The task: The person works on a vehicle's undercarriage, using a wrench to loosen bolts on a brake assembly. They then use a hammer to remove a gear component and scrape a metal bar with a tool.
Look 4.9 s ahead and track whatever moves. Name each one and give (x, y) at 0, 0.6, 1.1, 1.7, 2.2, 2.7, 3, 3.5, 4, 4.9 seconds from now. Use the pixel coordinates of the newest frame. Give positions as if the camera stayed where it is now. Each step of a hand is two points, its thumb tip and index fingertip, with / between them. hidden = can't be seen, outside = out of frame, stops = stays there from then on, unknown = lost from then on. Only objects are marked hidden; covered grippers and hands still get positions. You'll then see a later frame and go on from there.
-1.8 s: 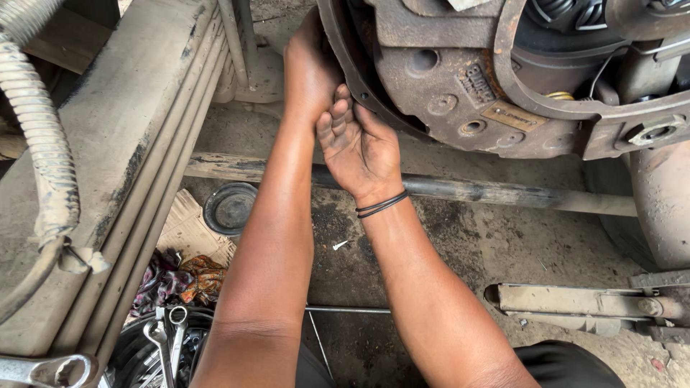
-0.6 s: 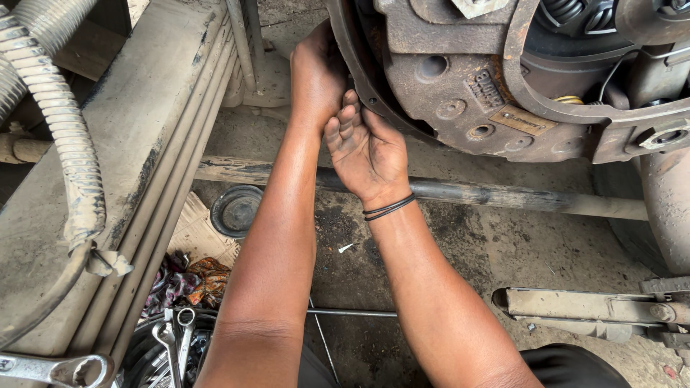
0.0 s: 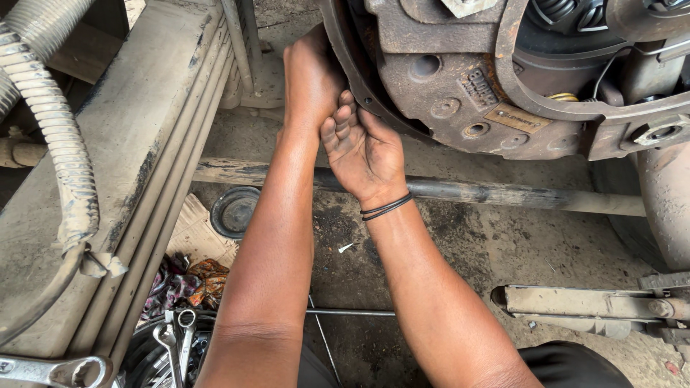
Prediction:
left hand: (341, 42)/(345, 36) (339, 52)/(345, 37) (340, 47)/(342, 28) (338, 44)/(349, 38) (341, 54)/(345, 36) (345, 57)/(346, 42) (332, 48)/(345, 37) (343, 49)/(341, 36) (337, 50)/(346, 40) (325, 46)/(340, 33)

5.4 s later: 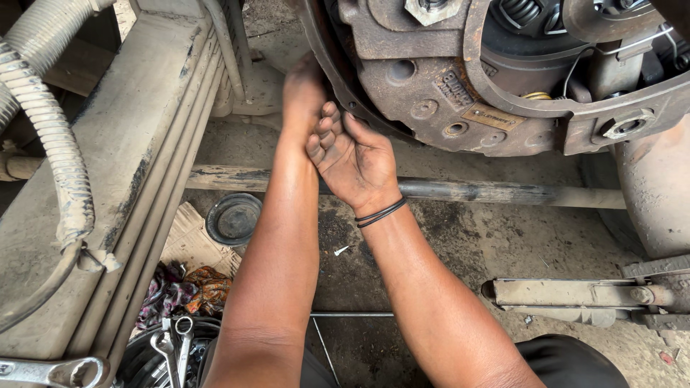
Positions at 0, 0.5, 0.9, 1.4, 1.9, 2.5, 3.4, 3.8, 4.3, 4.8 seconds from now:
left hand: (318, 54)/(333, 47) (319, 62)/(335, 64) (317, 52)/(331, 47) (319, 68)/(329, 64) (323, 64)/(330, 55) (315, 72)/(325, 67) (328, 57)/(338, 53) (328, 58)/(348, 71) (328, 59)/(343, 58) (336, 64)/(351, 67)
right hand: (350, 112)/(332, 109) (347, 117)/(329, 116) (344, 116)/(329, 115) (344, 119)/(327, 119) (346, 119)/(333, 119) (344, 120)/(331, 120) (345, 122)/(332, 121) (358, 113)/(342, 113) (369, 121)/(350, 109) (387, 106)/(362, 81)

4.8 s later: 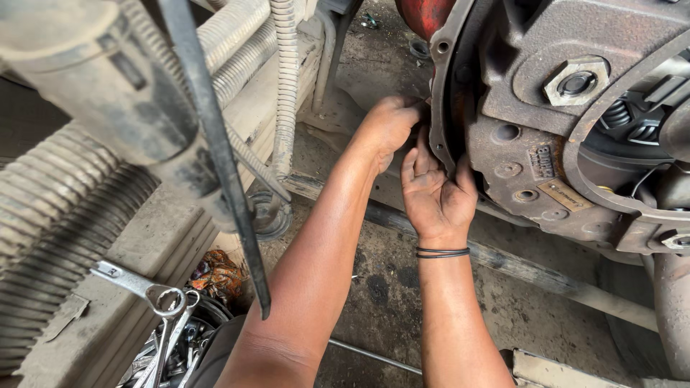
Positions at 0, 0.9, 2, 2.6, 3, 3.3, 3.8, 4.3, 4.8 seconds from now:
silver double-ended ring wrench: (129, 281) (129, 281) (129, 281) (129, 281) (129, 281) (129, 281) (121, 295) (212, 304) (211, 325)
left hand: (429, 102)/(440, 108) (429, 85)/(437, 84) (418, 89)/(427, 106) (405, 155)/(399, 153) (265, 303)/(239, 278) (212, 325)/(143, 288) (198, 318)/(160, 309) (251, 319)/(249, 315) (205, 373)/(194, 369)
right hand: (468, 151)/(449, 123) (463, 152)/(449, 135) (466, 148)/(446, 131) (462, 148)/(443, 134) (464, 153)/(447, 137) (467, 147)/(448, 141) (474, 149)/(460, 154) (473, 153)/(456, 148) unknown

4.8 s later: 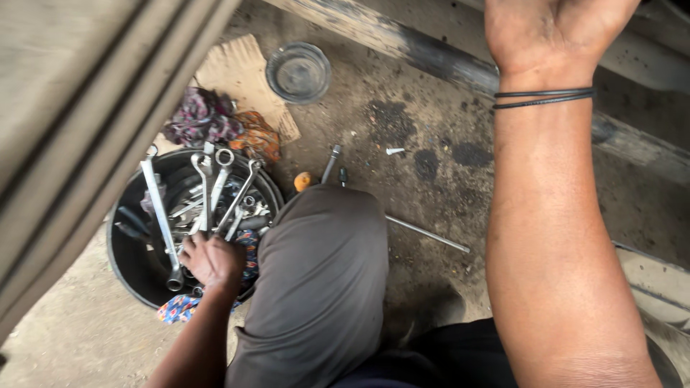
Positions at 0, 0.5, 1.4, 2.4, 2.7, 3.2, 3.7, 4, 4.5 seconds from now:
silver double-ended ring wrench: (235, 203) hidden hidden hidden hidden (354, 147) (397, 81) (433, 15) outside
orange patterned rag: (256, 137) (256, 137) (256, 137) (258, 121) (239, 138) stops
purple patterned rag: (201, 117) (201, 117) (201, 117) (225, 125) (231, 127) (188, 134) stops
left hand: (235, 245)/(224, 240) (255, 107)/(238, 114) (272, 132)/(249, 130) (215, 104)/(207, 105) (206, 120)/(198, 119) (306, 74)/(314, 81) outside outside outside

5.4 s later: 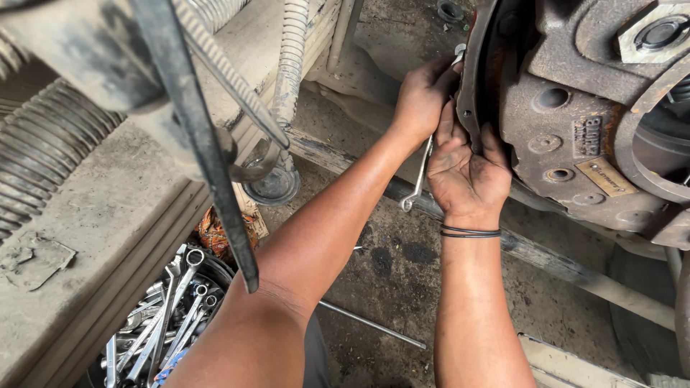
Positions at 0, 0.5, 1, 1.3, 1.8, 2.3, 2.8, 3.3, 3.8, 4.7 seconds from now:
silver double-ended ring wrench: (430, 140) (436, 137) (438, 137) (441, 132) (431, 126) (421, 119) (412, 113) (448, 154) (468, 126) (455, 139)
left hand: (458, 64)/(465, 55) (442, 106)/(458, 57) (432, 159)/(454, 144) (439, 179)/(456, 165) (470, 146)/(477, 111) (444, 118)/(445, 89) (423, 116)/(426, 122) (448, 55)/(455, 71) (477, 41)/(495, 59) (433, 56)/(477, 81)
right hand: (490, 127)/(473, 99) (498, 122)/(478, 92) (495, 121)/(483, 95) (497, 121)/(487, 96) (500, 121)/(491, 96) (494, 118)/(483, 92) (450, 169)/(446, 164) (424, 201)/(422, 212) (454, 178)/(438, 186) (434, 176)/(428, 181)

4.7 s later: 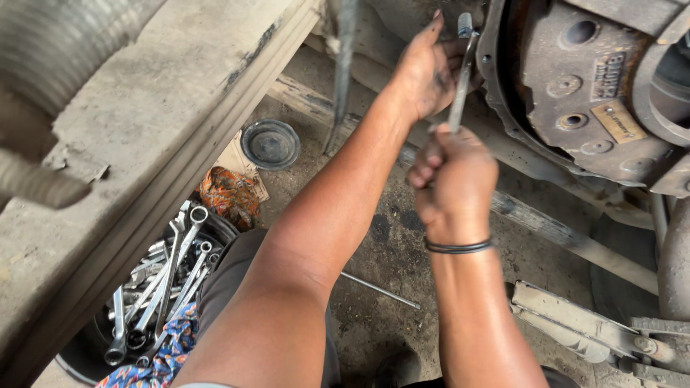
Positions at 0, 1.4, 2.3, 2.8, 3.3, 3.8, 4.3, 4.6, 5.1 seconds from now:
silver double-ended ring wrench: (461, 92) (446, 128) (458, 98) (451, 103) (452, 101) (450, 96) (457, 112) (453, 110) (448, 108)
left hand: (437, 16)/(479, 44) (444, 8)/(470, 15) (461, 2)/(461, 11) (485, 18)/(479, 0) (502, 0)/(497, 4) outside outside outside outside
right hand: (438, 130)/(433, 134) (435, 154)/(425, 165) (450, 118)/(440, 134) (440, 120)/(439, 133) (444, 137)/(445, 131) (443, 131)/(453, 112) (451, 124)/(455, 117) (437, 117)/(453, 119) (442, 125)/(445, 125)

